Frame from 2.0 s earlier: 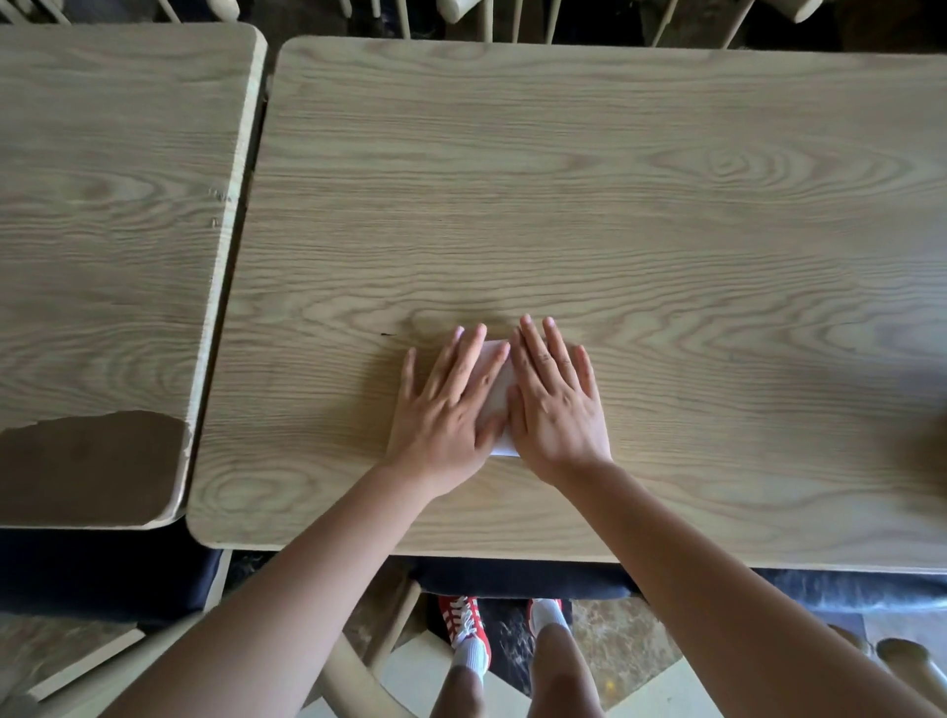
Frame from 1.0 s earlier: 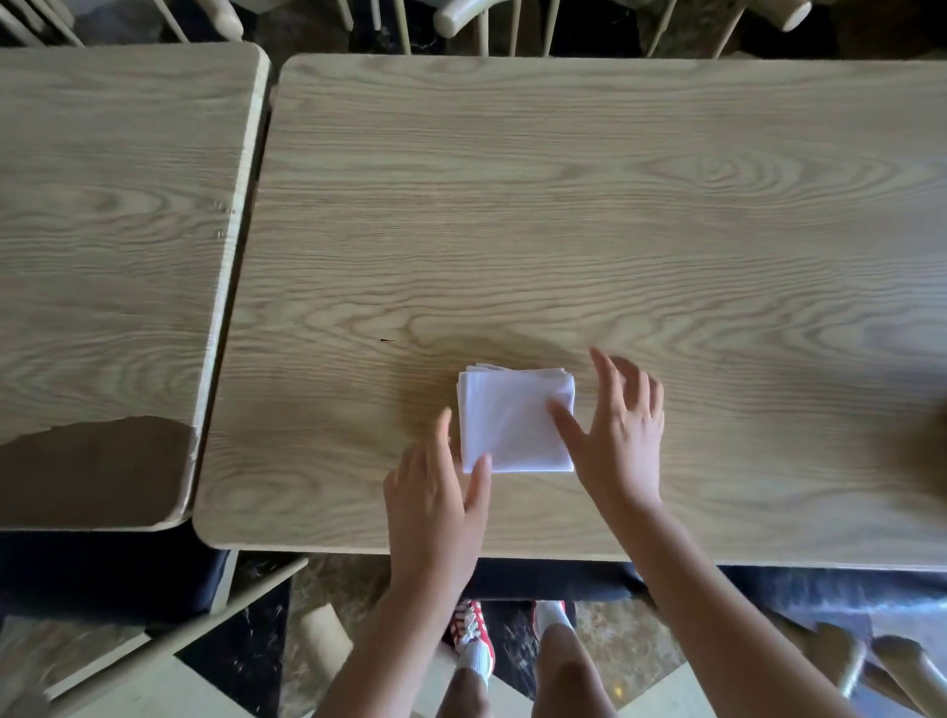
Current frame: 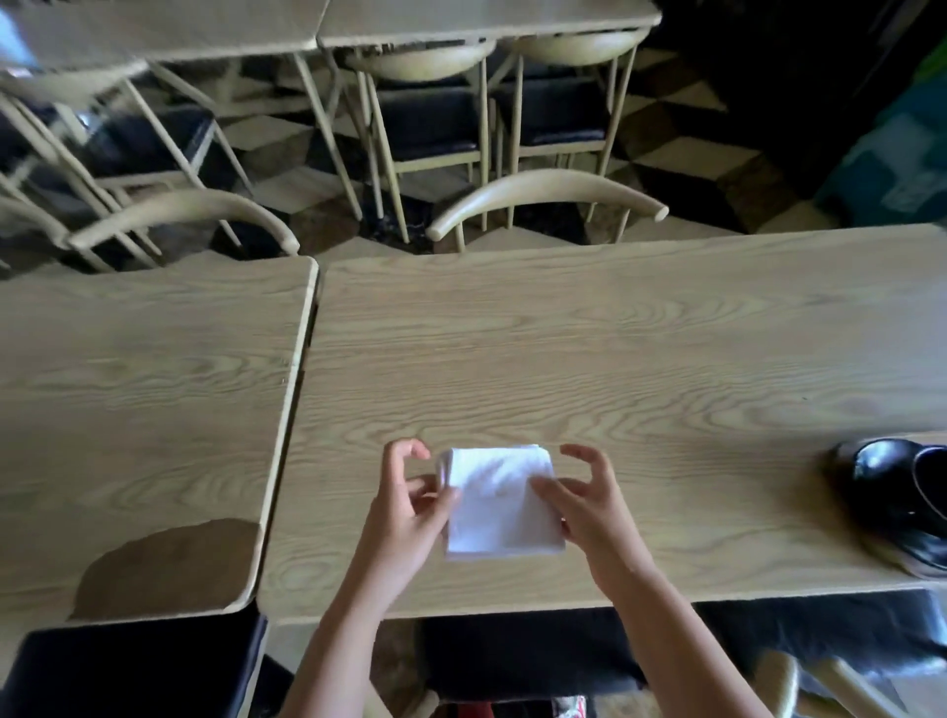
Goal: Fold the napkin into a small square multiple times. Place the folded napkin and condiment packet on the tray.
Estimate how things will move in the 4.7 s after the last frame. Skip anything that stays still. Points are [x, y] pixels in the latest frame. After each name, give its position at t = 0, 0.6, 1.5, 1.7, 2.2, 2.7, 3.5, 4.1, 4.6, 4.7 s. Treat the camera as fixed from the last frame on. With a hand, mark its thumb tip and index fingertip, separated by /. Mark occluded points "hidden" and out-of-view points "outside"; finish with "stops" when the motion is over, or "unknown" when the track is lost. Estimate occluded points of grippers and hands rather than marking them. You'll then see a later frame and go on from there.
white folded napkin: [502, 499] [568, 561] outside outside outside outside outside outside outside outside
left hand: [465, 493]/[437, 464] [513, 594]/[524, 521] outside outside outside outside outside outside outside outside
right hand: [534, 479]/[552, 449] [650, 572]/[653, 520] outside outside outside outside outside outside outside outside

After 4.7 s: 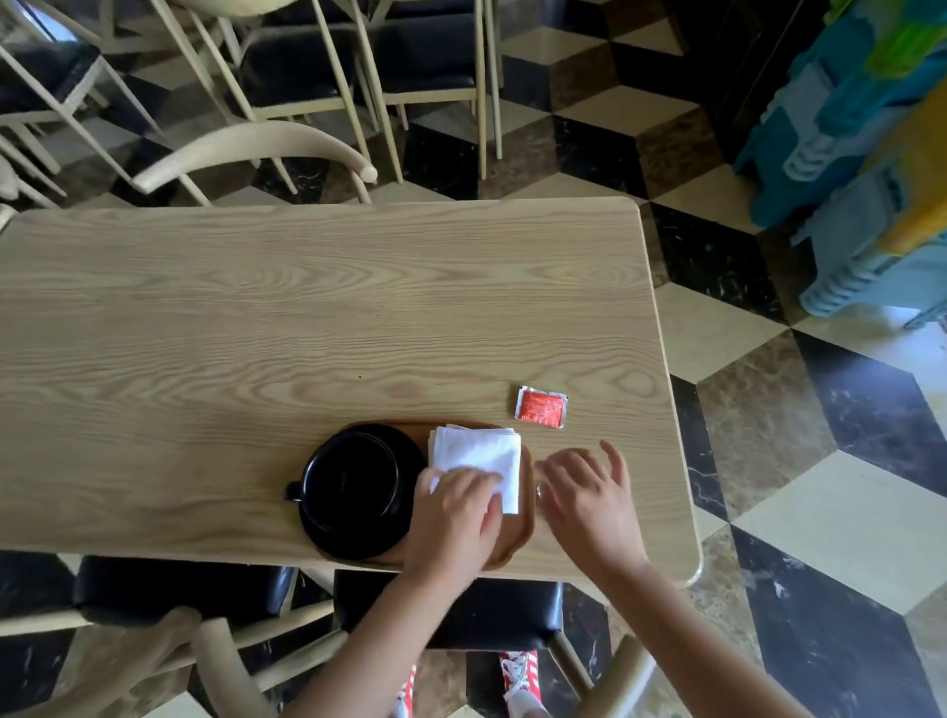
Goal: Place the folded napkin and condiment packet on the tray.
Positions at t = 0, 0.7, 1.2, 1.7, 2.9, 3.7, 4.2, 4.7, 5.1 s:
red condiment packet: [542, 407] [543, 407] [533, 390] [449, 434] [362, 459] [436, 510] [464, 545] stops
red condiment packet: [573, 496] [570, 501] [598, 472] [472, 448] [370, 451] [436, 507] [463, 544] stops
left hand: [491, 494]/[498, 488] [528, 403]/[523, 383] [516, 391]/[521, 393] [443, 419]/[456, 419] [334, 453]/[327, 462] [398, 508]/[403, 509] [437, 539]/[436, 535] stops
right hand: [549, 478]/[539, 464] [571, 519]/[583, 490] [587, 469]/[594, 468] [470, 440]/[455, 416] [422, 454]/[451, 372] [478, 502]/[471, 518] [489, 538]/[485, 538] [493, 532]/[492, 531] [492, 533]/[493, 536]

